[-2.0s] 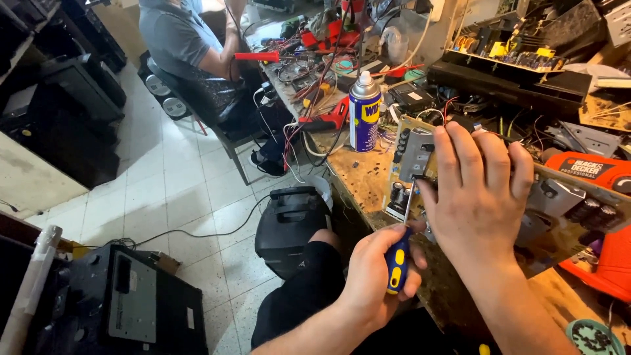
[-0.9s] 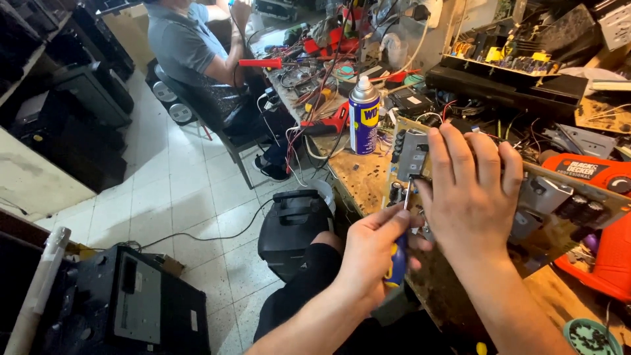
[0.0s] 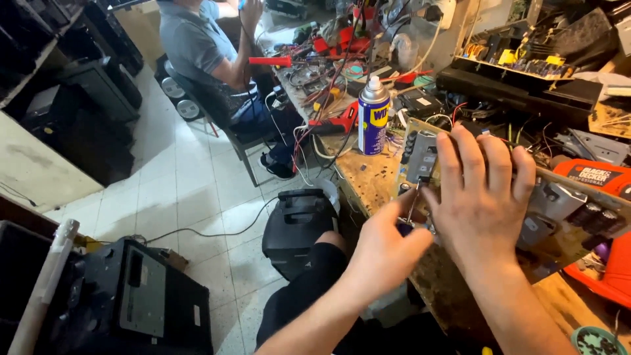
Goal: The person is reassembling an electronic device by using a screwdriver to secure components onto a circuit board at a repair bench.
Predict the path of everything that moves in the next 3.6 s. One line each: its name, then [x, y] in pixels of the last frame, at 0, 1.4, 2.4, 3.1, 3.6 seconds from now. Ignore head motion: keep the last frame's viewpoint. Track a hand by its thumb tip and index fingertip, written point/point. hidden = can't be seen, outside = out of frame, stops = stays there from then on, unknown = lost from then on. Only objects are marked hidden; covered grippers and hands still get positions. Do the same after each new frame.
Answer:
blue and yellow screwdriver: [406, 223] [325, 261] [381, 218] [382, 220] [385, 224]
large circuit board: [508, 205] [461, 189] [463, 194] [470, 199] [468, 202]
left hand: [420, 234]/[425, 193] [321, 268]/[330, 256] [383, 230]/[375, 207] [385, 231]/[377, 209] [387, 238]/[386, 212]
right hand: [429, 178]/[446, 137] [454, 182]/[476, 124] [427, 177]/[447, 124] [428, 177]/[447, 126] [428, 176]/[442, 128]

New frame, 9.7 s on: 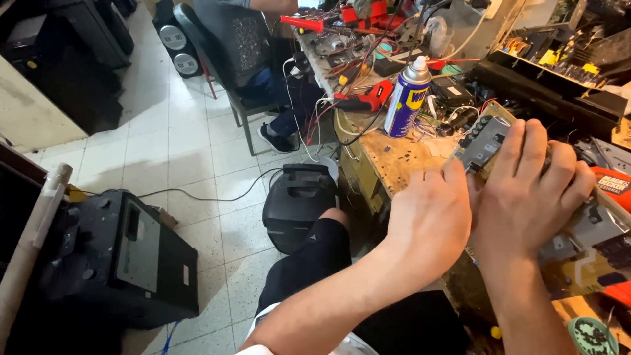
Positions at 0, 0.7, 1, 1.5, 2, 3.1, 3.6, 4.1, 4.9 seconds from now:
blue and yellow screwdriver: [458, 176] [458, 176] [457, 177] [456, 178] [454, 177] [361, 159] [334, 189] [383, 147] [441, 162]
large circuit board: [540, 202] [530, 199] [532, 199] [531, 198] [534, 197] [511, 192] [506, 195] [502, 198] [546, 170]
left hand: [449, 206]/[450, 177] [456, 191]/[440, 195] [440, 193]/[448, 197] [438, 213]/[444, 211] [440, 205]/[443, 206] [374, 159]/[364, 168] [349, 188]/[342, 195] [389, 149]/[380, 150] [456, 152]/[458, 145]
right hand: [523, 132]/[522, 121] [492, 150]/[522, 124] [524, 133]/[521, 121] [478, 167]/[523, 123] [477, 156]/[523, 121] [500, 183]/[554, 174] unknown

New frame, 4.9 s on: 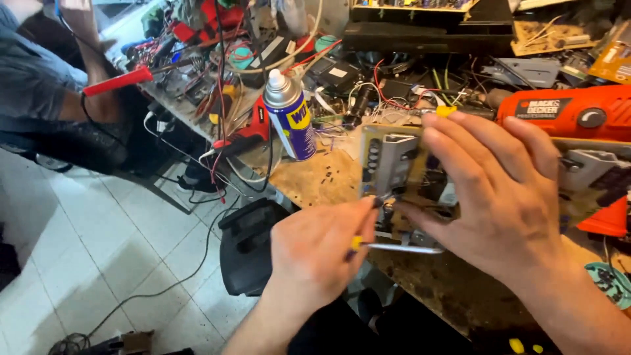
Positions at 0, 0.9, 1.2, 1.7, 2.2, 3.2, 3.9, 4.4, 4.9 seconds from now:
blue and yellow screwdriver: [358, 239] hidden hidden hidden hidden [354, 226] [353, 201] [359, 203] [361, 212]
large circuit board: [488, 192] [536, 203] [537, 203] [540, 207] [541, 210] [529, 210] [513, 200] [511, 200] [503, 201]
left hand: [369, 214]/[366, 201] [412, 191]/[389, 227] [415, 190]/[389, 229] [423, 198]/[397, 225] [423, 204]/[394, 226] [379, 195]/[378, 179] [394, 190]/[369, 161] [394, 188]/[367, 163] [395, 196]/[368, 165]
right hand: [389, 192]/[429, 132] [443, 190]/[442, 143] [441, 194]/[440, 145] [435, 188]/[439, 153] [437, 183]/[441, 152] [424, 176]/[440, 152] [426, 168]/[441, 144] stops

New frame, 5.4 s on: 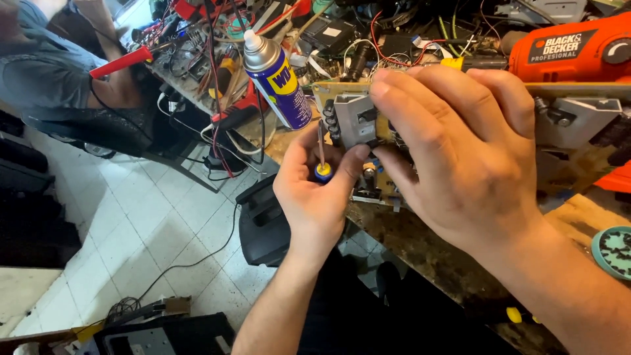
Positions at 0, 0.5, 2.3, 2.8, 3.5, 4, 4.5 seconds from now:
blue and yellow screwdriver: [323, 168] [333, 173] [325, 185] [310, 264] hidden hidden hidden
large circuit board: [471, 151] [467, 150] [418, 147] [428, 217] [435, 224] [428, 212] [431, 209]
left hand: [363, 151]/[336, 124] [362, 151]/[330, 122] [341, 171]/[334, 140] [338, 255]/[319, 226] [384, 297]/[381, 282] [380, 281]/[380, 275] [387, 285]/[381, 272]
right hand: [373, 114]/[384, 87] [372, 112]/[386, 84] [453, 131]/[450, 91] [462, 251]/[431, 237] [482, 293]/[465, 273] [482, 290]/[483, 236] [497, 288]/[507, 239]

